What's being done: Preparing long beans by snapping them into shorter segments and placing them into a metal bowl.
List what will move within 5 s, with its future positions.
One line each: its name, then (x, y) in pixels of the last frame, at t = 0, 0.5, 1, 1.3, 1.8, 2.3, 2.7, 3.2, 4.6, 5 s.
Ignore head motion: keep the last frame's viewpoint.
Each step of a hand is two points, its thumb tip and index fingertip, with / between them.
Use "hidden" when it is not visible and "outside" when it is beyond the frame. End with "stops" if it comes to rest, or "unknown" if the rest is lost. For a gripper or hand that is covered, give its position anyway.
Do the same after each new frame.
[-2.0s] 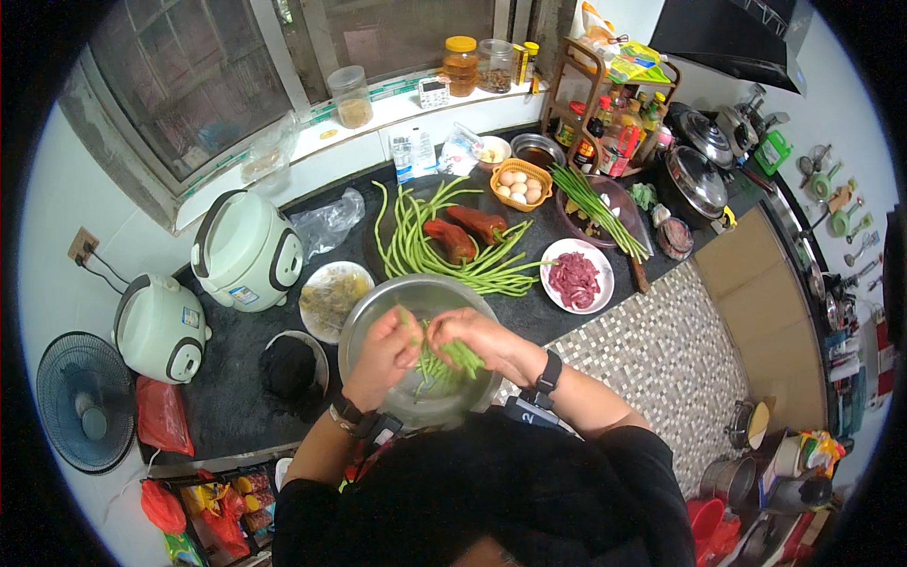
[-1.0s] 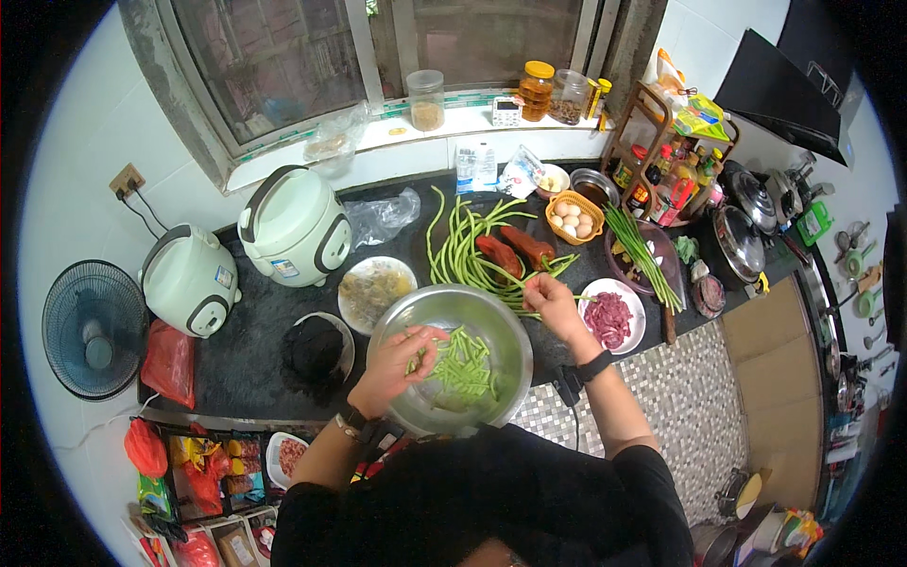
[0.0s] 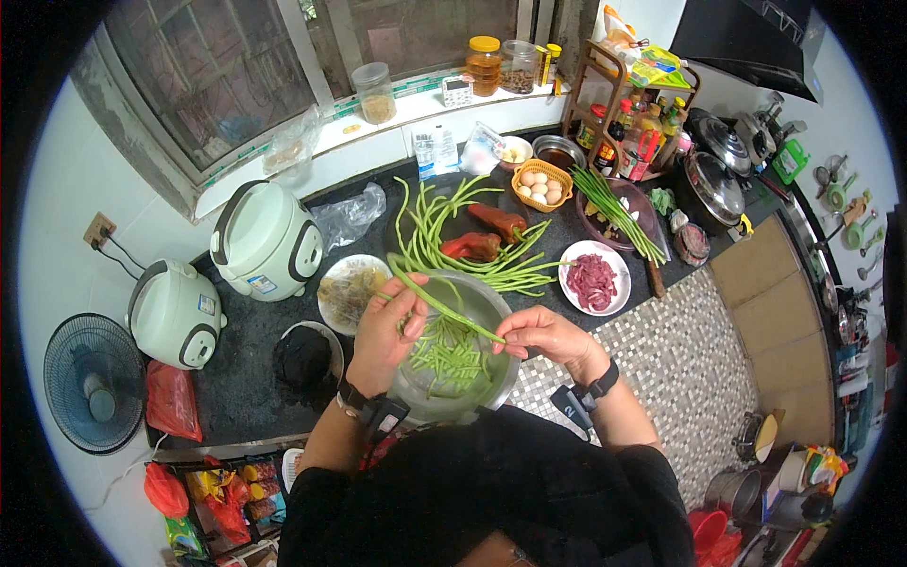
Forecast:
first bunch of long green beans: (437, 305) (437, 315) (446, 314) (441, 313) (440, 317) (436, 310) (440, 318) (450, 317) (435, 316) (457, 331)
left hand: (411, 292)/(420, 283) (421, 304)/(433, 305) (425, 302)/(440, 306) (432, 303)/(445, 307) (432, 311)/(442, 313) (442, 314)/(453, 311) (444, 320)/(455, 321) (452, 318)/(463, 320) (444, 318)/(448, 320) (459, 329)/(462, 332)
right hand: (510, 338)/(491, 340) (506, 333)/(500, 341) (518, 305)/(509, 313) (496, 330)/(487, 340) (494, 312)/(489, 321) (494, 323)/(490, 330) (519, 297)/(518, 303) (490, 333)/(486, 344) (508, 307)/(505, 317) (484, 334)/(479, 338)

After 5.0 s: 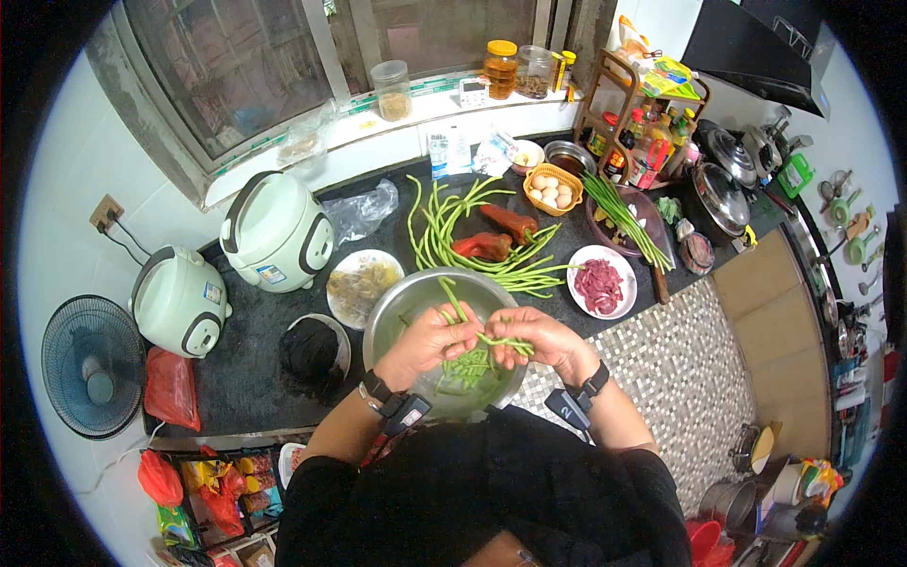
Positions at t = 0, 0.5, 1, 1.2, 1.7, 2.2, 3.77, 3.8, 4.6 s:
first bunch of long green beans: (471, 326) (440, 312) (469, 327) (465, 329) (451, 329) (483, 338) hidden hidden hidden
left hand: (473, 323)/(476, 327) (436, 296)/(440, 303) (466, 315)/(466, 321) (456, 307)/(454, 312) (469, 336)/(464, 338) (471, 324)/(472, 329) (410, 319)/(419, 336) (407, 322)/(416, 339) (460, 314)/(477, 316)
right hand: (498, 330)/(492, 334) (519, 310)/(518, 317) (500, 337)/(489, 342) (498, 341)/(496, 346) (515, 301)/(510, 307) (494, 351)/(488, 356) (531, 284)/(526, 274) (535, 284)/(528, 271) (520, 270)/(515, 272)

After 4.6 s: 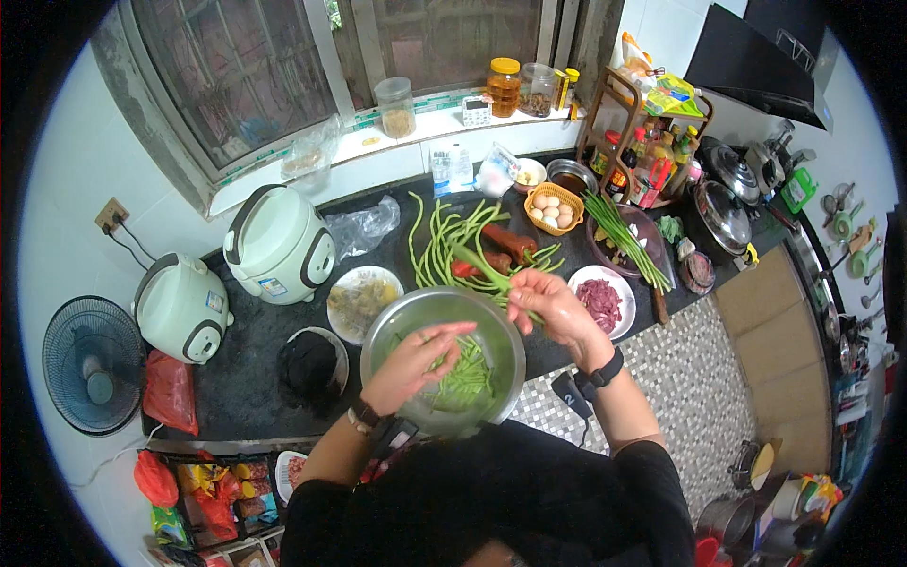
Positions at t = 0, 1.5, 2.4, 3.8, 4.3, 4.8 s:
second bunch of long green beans: (492, 276) (446, 318) (438, 326) (442, 316) (460, 327) (437, 307)
left hand: (454, 334)/(471, 336) (472, 336)/(480, 343) (449, 329)/(458, 335) (452, 326)/(461, 329) (453, 318)/(466, 322) (469, 334)/(479, 335)
right hand: (515, 291)/(510, 293) (504, 325)/(501, 342) (489, 338)/(490, 348) (513, 312)/(507, 319) (491, 350)/(489, 359) (506, 342)/(505, 353)

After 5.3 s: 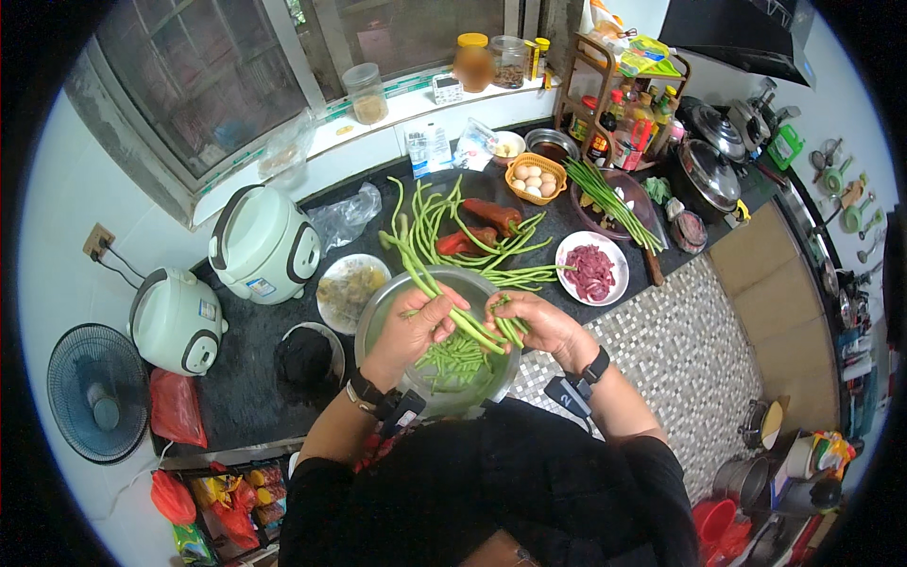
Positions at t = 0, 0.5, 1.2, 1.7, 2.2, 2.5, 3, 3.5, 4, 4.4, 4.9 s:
second bunch of long green beans: (437, 295) (447, 300) (428, 294) (434, 299) (428, 339) (438, 302) (449, 302) (449, 314) (459, 316) (467, 321) (458, 317)
left hand: (446, 298)/(461, 307) (444, 294)/(461, 299) (437, 297)/(454, 304) (431, 295)/(438, 293) (465, 352)/(463, 340) (454, 310)/(456, 309) (432, 288)/(438, 290) (434, 303)/(442, 302) (451, 304)/(456, 303) (457, 307)/(453, 305) (423, 299)/(424, 306)
right hand: (496, 307)/(488, 309) (492, 328)/(485, 337) (497, 296)/(493, 304) (487, 330)/(484, 339) (509, 288)/(505, 297) (491, 301)/(486, 303) (488, 319)/(482, 328) (498, 299)/(495, 308) (487, 322)/(482, 316) (485, 332)/(479, 328) (495, 336)/(487, 331)

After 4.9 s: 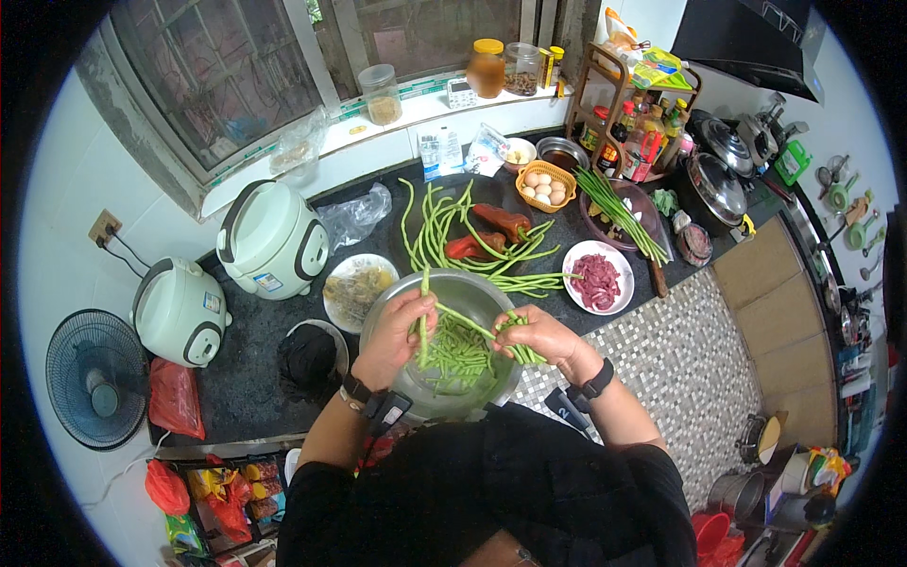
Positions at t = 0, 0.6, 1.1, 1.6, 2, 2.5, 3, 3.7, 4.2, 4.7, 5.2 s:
second bunch of long green beans: (465, 320) (472, 290) (467, 323) (467, 330) (473, 336) (458, 335) hidden hidden hidden hidden hidden
third bunch of long green beans: hidden hidden hidden hidden hidden hidden (472, 275) (497, 264) (445, 291) stops
left hand: (431, 301)/(431, 308) (434, 299)/(442, 305) (436, 306)/(440, 311) (438, 321)/(440, 318) (444, 332)/(443, 332) (432, 334)/(432, 335) (391, 319)/(399, 338) (399, 343)/(408, 343) (442, 289)/(461, 293) (434, 283)/(440, 283) (453, 302)/(458, 300)
right hand: (501, 341)/(493, 335) (509, 310)/(503, 314) (500, 337)/(495, 335) (488, 322)/(482, 325) (475, 342)/(471, 349) (463, 336)/(461, 322) (523, 280)/(520, 273) (541, 262)/(537, 255) (500, 339)/(482, 321) (521, 341)/(504, 352) (507, 321)/(500, 330)

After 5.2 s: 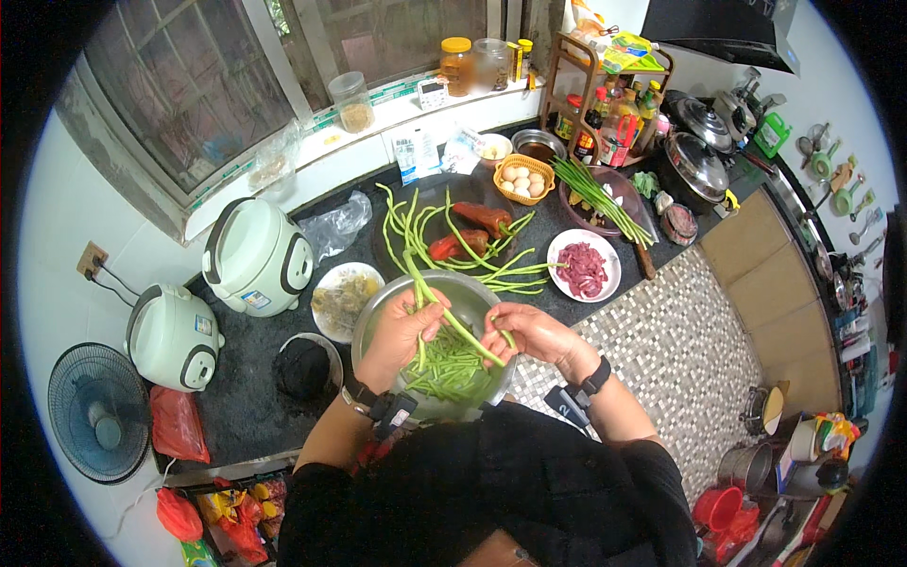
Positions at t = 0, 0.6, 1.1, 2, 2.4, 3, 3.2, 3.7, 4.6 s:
third bunch of long green beans: (429, 295) (463, 294) (426, 290) (409, 293) (430, 301) (421, 301) (438, 308) (413, 304) (432, 309)
left hand: (440, 305)/(444, 301) (475, 326)/(478, 326) (444, 309)/(448, 303) (402, 289)/(408, 286) (429, 298)/(437, 300) (412, 294)/(422, 296) (425, 297)/(434, 300) (403, 293)/(412, 297) (414, 300)/(418, 302)
right hand: (496, 318)/(490, 328) (514, 339)/(510, 348) (495, 335)/(485, 344) (518, 305)/(516, 315) (491, 332)/(485, 337) (495, 314)/(490, 314) (485, 327)/(481, 335) (504, 314)/(504, 321) (497, 314)/(495, 317)

